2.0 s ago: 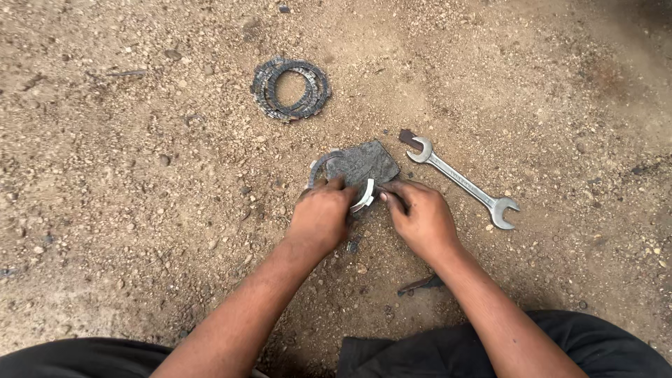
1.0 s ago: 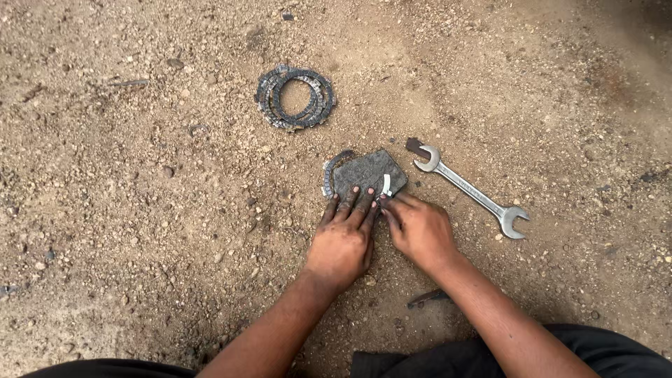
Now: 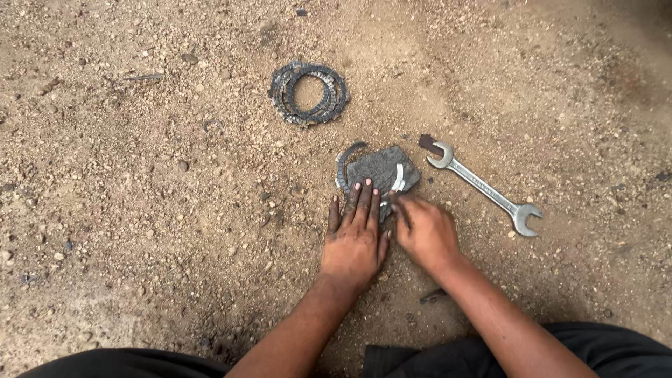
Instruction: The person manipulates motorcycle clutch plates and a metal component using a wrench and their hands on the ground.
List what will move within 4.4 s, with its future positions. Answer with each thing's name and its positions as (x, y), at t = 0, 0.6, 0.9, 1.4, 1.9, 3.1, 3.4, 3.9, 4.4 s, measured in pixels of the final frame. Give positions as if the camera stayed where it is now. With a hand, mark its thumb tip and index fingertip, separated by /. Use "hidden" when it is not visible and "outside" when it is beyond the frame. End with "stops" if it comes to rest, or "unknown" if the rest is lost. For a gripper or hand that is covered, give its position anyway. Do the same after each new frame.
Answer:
left hand: (387, 229)/(376, 191) (381, 235)/(371, 192) (385, 231)/(375, 191) (391, 232)/(377, 188) (390, 238)/(379, 188) (389, 224)/(375, 189) (389, 209)/(383, 172) (376, 196)/(387, 183) (380, 219)/(383, 202)
right hand: (405, 210)/(398, 202) (396, 198)/(393, 189) (399, 210)/(391, 203) (396, 209)/(391, 198) (406, 218)/(396, 198) (407, 196)/(405, 184) (408, 181)/(404, 168) (406, 189)/(407, 176) (403, 206)/(397, 191)

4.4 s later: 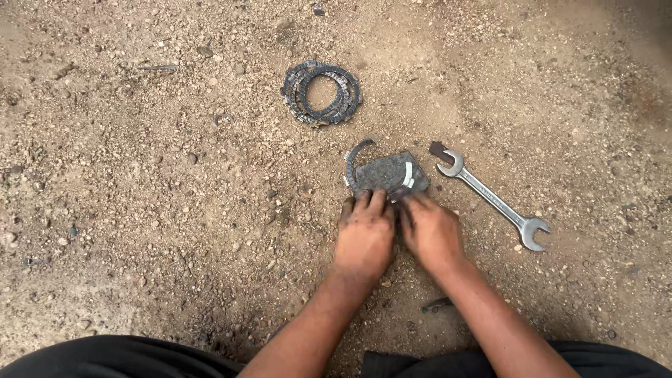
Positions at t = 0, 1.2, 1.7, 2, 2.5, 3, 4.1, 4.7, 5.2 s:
curved silver clutch plate piece: (406, 182) (406, 179) (406, 181) (405, 184) (404, 176) (410, 190) (410, 197) stops
small dark abrasive scrap: hidden hidden hidden hidden hidden (444, 182) (432, 200) stops
left hand: (383, 225)/(387, 207) (383, 230)/(389, 212) (379, 235)/(384, 226) (381, 238)/(380, 230) (382, 233)/(385, 212) (385, 218)/(392, 211) (378, 221)/(394, 200) (403, 213)/(353, 150) (404, 216)/(353, 153)
right hand: (406, 212)/(402, 196) (409, 210)/(402, 198) (416, 212)/(400, 193) (414, 198)/(410, 189) (405, 209)/(402, 197) (448, 182)/(448, 170) (414, 207)/(423, 202) (420, 209)/(427, 215) (419, 199)/(426, 209)

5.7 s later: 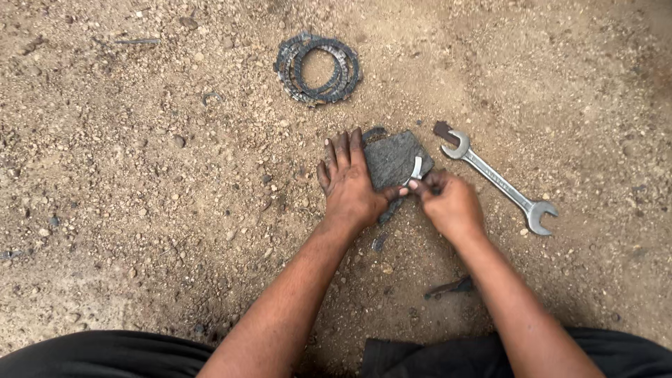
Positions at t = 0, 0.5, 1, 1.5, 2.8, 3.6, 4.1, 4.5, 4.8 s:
small dark abrasive scrap: (426, 187) (430, 179) hidden hidden hidden hidden hidden hidden (440, 187)
left hand: (405, 196)/(350, 127) (400, 201)/(350, 135) (399, 202)/(347, 129) (400, 203)/(346, 132) (400, 196)/(344, 137) (398, 194)/(338, 141) (401, 192)/(339, 141) (402, 194)/(345, 139) (397, 191)/(353, 134)
right hand: (416, 189)/(421, 197) (418, 182)/(427, 192) (404, 192)/(417, 211) (418, 179)/(429, 196) (412, 173)/(438, 187) (401, 183)/(428, 193) (407, 169)/(437, 192) (409, 184)/(434, 204) (445, 192)/(446, 188)

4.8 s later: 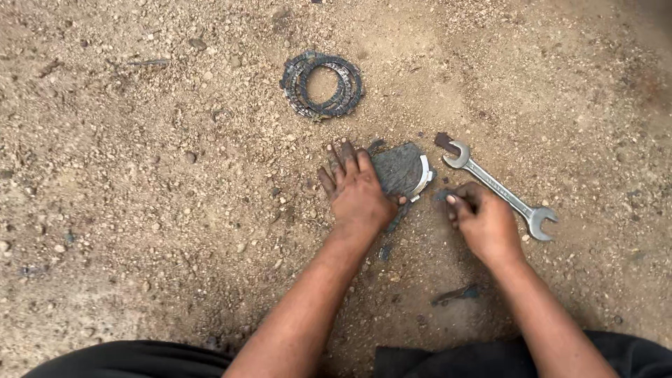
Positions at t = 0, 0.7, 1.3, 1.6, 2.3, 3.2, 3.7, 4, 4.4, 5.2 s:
small dark abrasive scrap: (444, 196) (435, 181) (434, 180) (436, 186) (439, 178) (428, 187) (427, 191) (433, 189) (434, 174) hidden
right hand: (449, 202)/(450, 197) (423, 182)/(439, 191) (419, 184)/(432, 195) (422, 189)/(434, 200) (427, 179)/(440, 192) (412, 188)/(425, 198) (414, 193)/(427, 205) (417, 185)/(436, 189) (420, 175)/(436, 189) (427, 188)/(431, 193)

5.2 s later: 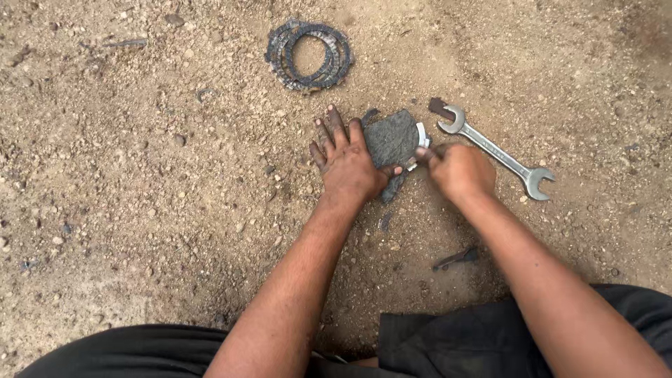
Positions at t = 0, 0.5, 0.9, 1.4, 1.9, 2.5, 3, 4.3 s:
right hand: (423, 159)/(427, 165) (415, 154)/(436, 164) (414, 168)/(434, 180) (416, 150)/(429, 177) (421, 159)/(442, 174) (412, 152)/(431, 181) (407, 162)/(434, 186) (421, 145)/(439, 170)

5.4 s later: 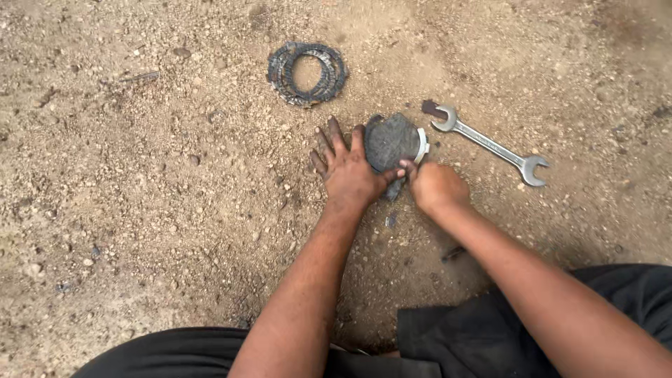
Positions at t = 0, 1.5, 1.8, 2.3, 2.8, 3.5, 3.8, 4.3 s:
right hand: (405, 162)/(424, 181) (402, 169)/(429, 189) (404, 164)/(426, 183) (420, 145)/(440, 170) (415, 151)/(436, 169) (410, 156)/(438, 175) (413, 150)/(437, 165) (407, 155)/(434, 171)

